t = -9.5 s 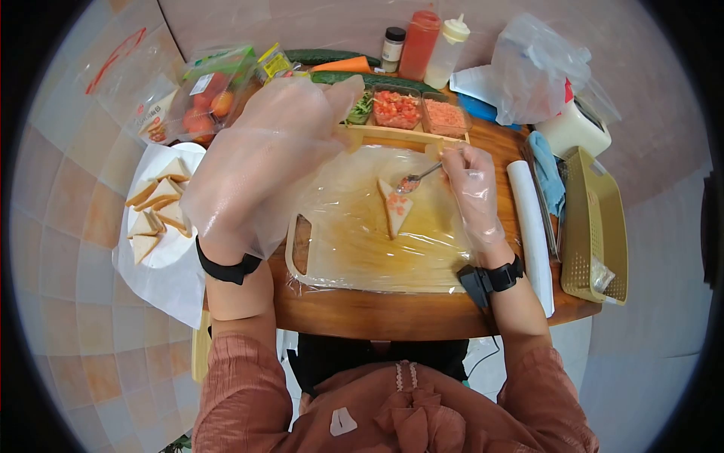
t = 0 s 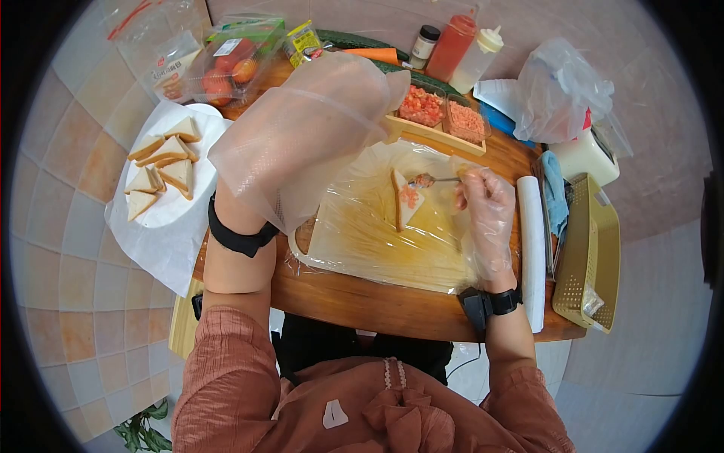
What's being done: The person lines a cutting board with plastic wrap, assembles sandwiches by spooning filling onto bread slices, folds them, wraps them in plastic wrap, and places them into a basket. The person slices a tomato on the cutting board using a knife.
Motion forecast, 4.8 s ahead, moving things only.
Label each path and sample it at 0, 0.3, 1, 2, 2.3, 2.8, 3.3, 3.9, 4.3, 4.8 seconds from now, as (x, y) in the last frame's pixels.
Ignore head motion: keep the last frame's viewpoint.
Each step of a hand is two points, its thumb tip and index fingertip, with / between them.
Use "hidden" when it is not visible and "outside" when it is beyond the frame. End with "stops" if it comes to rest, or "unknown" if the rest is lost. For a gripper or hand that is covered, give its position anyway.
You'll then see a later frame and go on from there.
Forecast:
small metal spoon: (436, 180) (442, 170) (484, 133) stops
plain triangular bread slice: (169, 151) (169, 151) (169, 151) (169, 151) (169, 151) (169, 151) (169, 151) (174, 139) (174, 140) (164, 120)
right hand: (464, 174)/(455, 178) (477, 170)/(465, 169) (518, 141)/(511, 130) (539, 154)/(539, 140) (542, 158)/(529, 153) (530, 156)/(519, 146) (519, 158)/(515, 141) (522, 162)/(514, 155) stops

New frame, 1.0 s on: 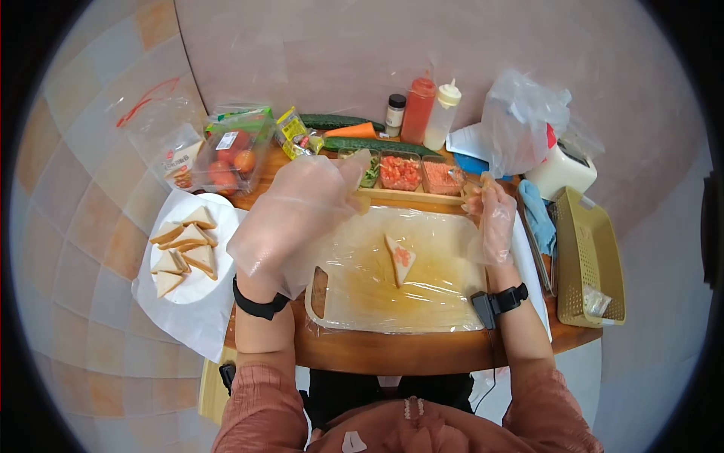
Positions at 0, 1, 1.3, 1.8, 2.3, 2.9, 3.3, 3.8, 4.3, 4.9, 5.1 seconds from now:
plain triangular bread slice: (189, 236) (189, 236) (189, 236) (189, 236) (189, 236) (193, 226) (193, 227) (184, 211) (379, 157) (435, 228) (435, 228)
left hand: (347, 204)/(360, 160) (359, 194)/(352, 184) (387, 216)/(376, 204) (238, 228)/(240, 209) (169, 260)/(176, 242) (193, 241)/(204, 227) (201, 244)/(212, 228) (190, 214)/(189, 192) (396, 170)/(394, 143) (423, 237)/(444, 212) (423, 240)/(445, 209)
right hand: (487, 184)/(481, 175) (505, 191)/(504, 178) (508, 194)/(497, 192) (500, 193)/(490, 188) (492, 198)/(486, 184) (494, 201)/(486, 197) (494, 202)/(485, 197) (491, 202)/(481, 197) (490, 204)/(479, 199) (468, 213)/(460, 218) (460, 217)/(453, 226)

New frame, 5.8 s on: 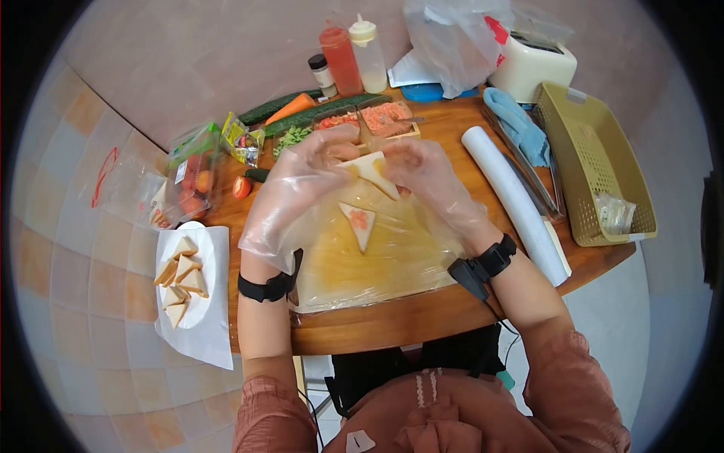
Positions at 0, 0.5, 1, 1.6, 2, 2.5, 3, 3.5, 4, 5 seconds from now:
small metal spoon: (404, 120) (404, 120) (404, 120) (404, 120) (404, 120) (404, 120) (404, 120) (404, 120) (393, 120) (368, 197)
plain triangular bread slice: (373, 172) (374, 175) (371, 176) (362, 181) (363, 188) (362, 188) (325, 173) (274, 165) (256, 171) (269, 163)
left hand: (348, 180)/(356, 136) (347, 171)/(352, 145) (348, 165)/(352, 150) (349, 174)/(355, 163) (350, 164)/(352, 156) (343, 160)/(344, 165) (303, 152)/(310, 141) (243, 142)/(255, 132) (228, 144)/(247, 132) (246, 138)/(253, 131)
right hand: (383, 170)/(379, 164) (384, 171)/(370, 149) (380, 171)/(370, 165) (378, 170)/(372, 168) (377, 176)/(374, 175) (375, 177)/(372, 176) (399, 156)/(393, 158) (417, 121)/(428, 113) (399, 110)/(400, 119) (399, 184)/(396, 186)

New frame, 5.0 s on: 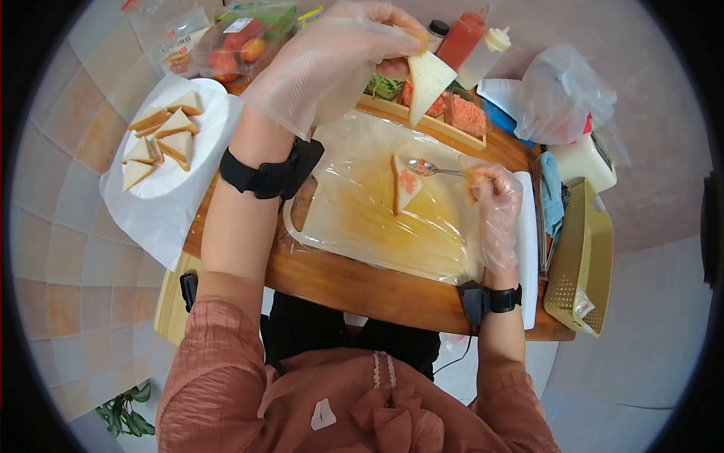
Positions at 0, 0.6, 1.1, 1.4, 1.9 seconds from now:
small metal spoon: (437, 170) (435, 178) (428, 185) stops
left hand: (422, 43)/(424, 42) (428, 49)/(428, 50) (432, 54)/(432, 52) stops
right hand: (472, 178)/(469, 178) (473, 188)/(468, 180) (462, 192)/(460, 186) stops

